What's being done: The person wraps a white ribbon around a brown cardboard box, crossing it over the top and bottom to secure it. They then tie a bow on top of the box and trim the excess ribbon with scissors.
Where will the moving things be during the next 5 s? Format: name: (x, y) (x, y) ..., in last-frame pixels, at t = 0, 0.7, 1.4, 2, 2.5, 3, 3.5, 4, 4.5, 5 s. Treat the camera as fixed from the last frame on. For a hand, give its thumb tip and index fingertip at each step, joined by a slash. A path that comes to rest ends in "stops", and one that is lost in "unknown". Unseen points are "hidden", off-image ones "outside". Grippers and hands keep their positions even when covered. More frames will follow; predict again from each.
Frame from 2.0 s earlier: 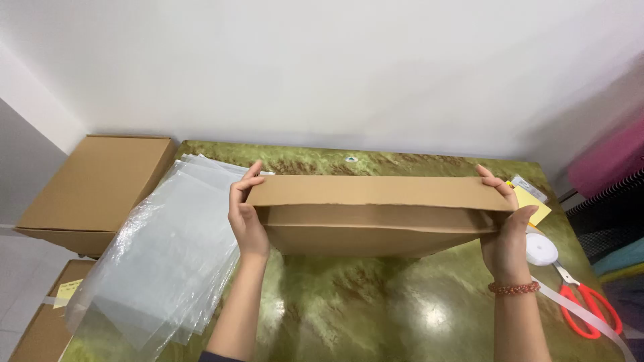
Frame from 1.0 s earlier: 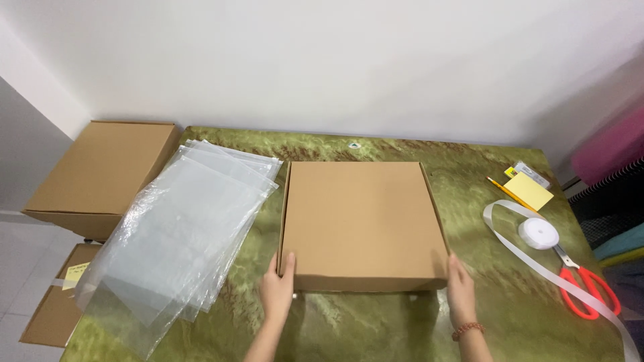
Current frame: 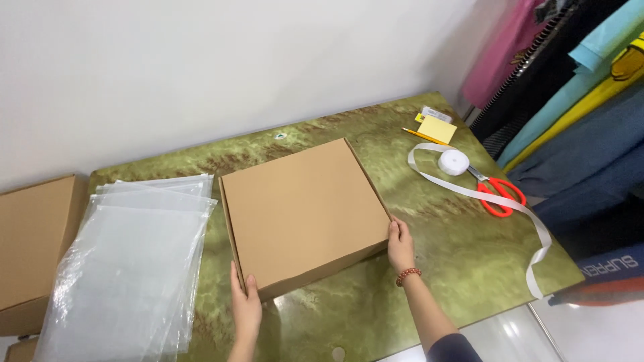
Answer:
white ribbon: (493, 198) (493, 198) (493, 198) (428, 174) (427, 185) (345, 194) (302, 200) (294, 198) (294, 196) (295, 192)
left hand: (250, 277)/(232, 262) (364, 236)/(366, 228) (440, 178)/(432, 172) (442, 165)/(440, 170) (432, 186)/(432, 194) (289, 216)/(290, 219) (208, 218)/(207, 225) (184, 233)/(183, 239) (199, 224)/(199, 219) (220, 222)/(221, 219)
right hand: (394, 223)/(391, 217) (419, 214)/(417, 208) (433, 179)/(432, 172) (459, 158)/(453, 169) (445, 152)/(430, 158) (408, 164)/(401, 165) (390, 175)/(387, 174) (383, 169)/(382, 171) (401, 176)/(407, 184) (359, 179)/(360, 166)

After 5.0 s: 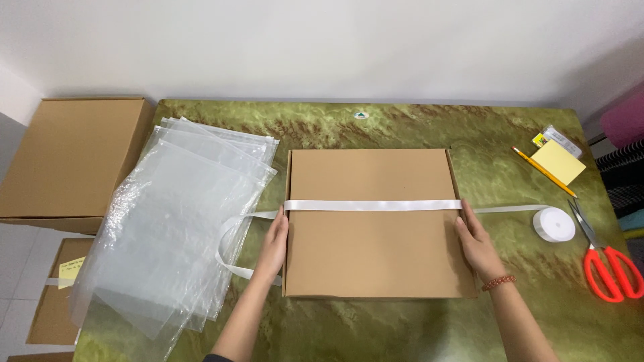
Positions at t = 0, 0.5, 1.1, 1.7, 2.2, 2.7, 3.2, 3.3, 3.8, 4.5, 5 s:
brown cardboard box: (375, 221) (375, 221) (380, 229) (380, 234) (380, 231) (389, 210) (399, 178) (401, 181) (413, 176) (401, 140) (399, 147)
white ribbon: (373, 205) (374, 206) (377, 212) (378, 209) (377, 201) (382, 170) (385, 136) (389, 141) (334, 242) (334, 220) (333, 219)
left hand: (284, 217)/(282, 208) (274, 215)/(290, 214) (281, 220)/(288, 224) (287, 223)/(282, 221) (262, 220)/(277, 225) (265, 214)/(284, 219) (269, 190)/(293, 197) (269, 185)/(295, 192) (275, 176)/(303, 191) (312, 175)/(290, 160) (295, 176)/(281, 159)
right hand: (460, 218)/(464, 199) (449, 218)/(451, 217) (458, 211)/(444, 222) (497, 230)/(454, 238) (492, 225)/(456, 230) (500, 236)/(466, 238) (505, 202)/(473, 205) (507, 198)/(475, 202) (514, 188)/(471, 199) (480, 174)/(473, 171) (466, 185)/(482, 172)

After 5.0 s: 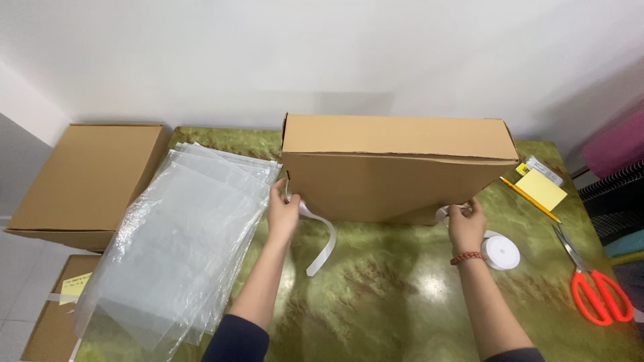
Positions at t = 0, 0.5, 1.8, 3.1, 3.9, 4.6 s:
white ribbon: (330, 237) (267, 165) (319, 225) (331, 242) (413, 259) (419, 257)
left hand: (296, 195)/(283, 180) (240, 179)/(250, 171) (332, 263)/(334, 260) (353, 287)/(350, 283) (439, 277)/(446, 272) (420, 258)/(417, 252)
right hand: (452, 207)/(467, 195) (499, 203)/(502, 196) (516, 229)/(511, 211) (508, 244)/(515, 228) (433, 286)/(424, 297) (468, 285)/(455, 306)

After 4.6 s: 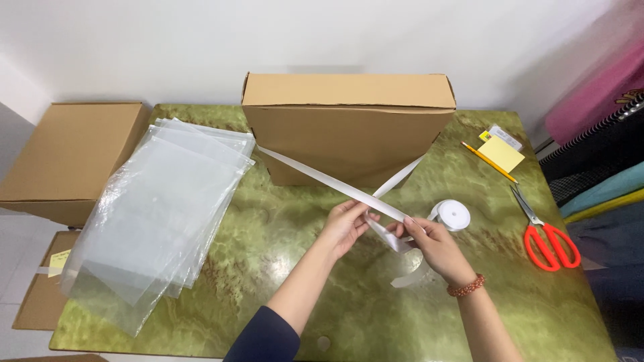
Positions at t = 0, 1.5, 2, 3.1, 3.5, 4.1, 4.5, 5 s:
white ribbon: (367, 199) (350, 178) (336, 165) (321, 150) (366, 143) (378, 221) (386, 256) (358, 220)
left hand: (372, 202)/(370, 199) (256, 117)/(252, 116) (244, 90)/(235, 81) (222, 67)/(220, 77) (278, 233)/(276, 241) (373, 235)/(370, 235) (369, 277)/(372, 256) (380, 221)/(406, 234)
right hand: (404, 216)/(394, 235) (373, 232)/(366, 240) (342, 230)/(337, 241) (352, 237)/(351, 251) (437, 146)/(431, 154) (413, 214)/(383, 254) (423, 202)/(412, 205) (366, 251)/(360, 249)

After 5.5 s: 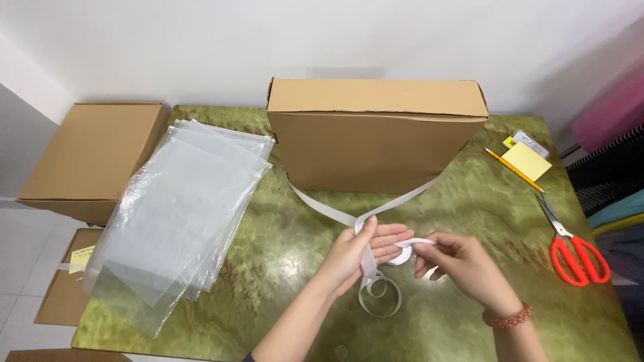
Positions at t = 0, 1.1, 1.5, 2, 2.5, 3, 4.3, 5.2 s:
white ribbon: (362, 225) (357, 162) (346, 162) (353, 175) (353, 184) (363, 173) (364, 177) (370, 174)
left hand: (376, 217)/(404, 228) (353, 205)/(353, 208) (341, 205)/(342, 204) (297, 170)/(310, 186) (296, 155)/(307, 155) (297, 154)/(307, 157) (311, 162)/(309, 180) (315, 160)/(315, 179)
right hand: (415, 247)/(416, 266) (373, 56)/(373, 70) (376, 56)/(373, 70) (456, 129)/(456, 154) (454, 173)/(442, 179) (440, 172)/(440, 176) (474, 163)/(476, 173) (450, 158)/(453, 165)

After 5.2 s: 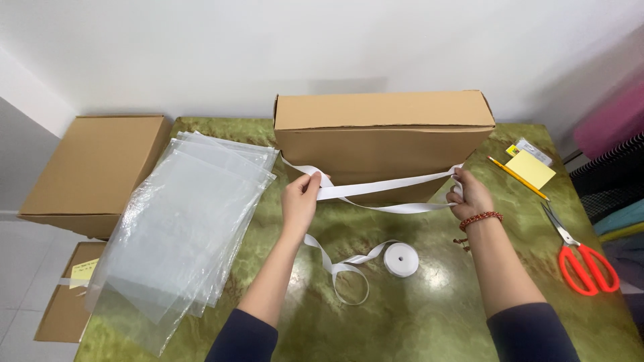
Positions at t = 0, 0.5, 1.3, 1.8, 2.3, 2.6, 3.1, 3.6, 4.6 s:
brown cardboard box: (378, 144) (378, 144) (378, 144) (378, 144) (378, 144) (383, 141) (410, 155) (416, 155) (438, 164)
white ribbon: (374, 186) (386, 182) (373, 167) (368, 168) (369, 169) (374, 178) (390, 184) (396, 183) (453, 161)
left hand: (320, 174)/(320, 193) (321, 193)/(326, 200) (343, 207)/(339, 217) (351, 210)/(352, 216) (346, 205)/(354, 208) (339, 204)/(351, 213) (321, 209)/(350, 210) (303, 199)/(349, 208) (325, 199)/(349, 204)
right hand: (454, 168)/(458, 175) (544, 155)/(544, 166) outside (384, 12)/(385, 19) (366, 68)/(367, 75) (365, 82)/(366, 86) (382, 85)/(384, 96) (385, 87)/(389, 100) (420, 93)/(422, 107)

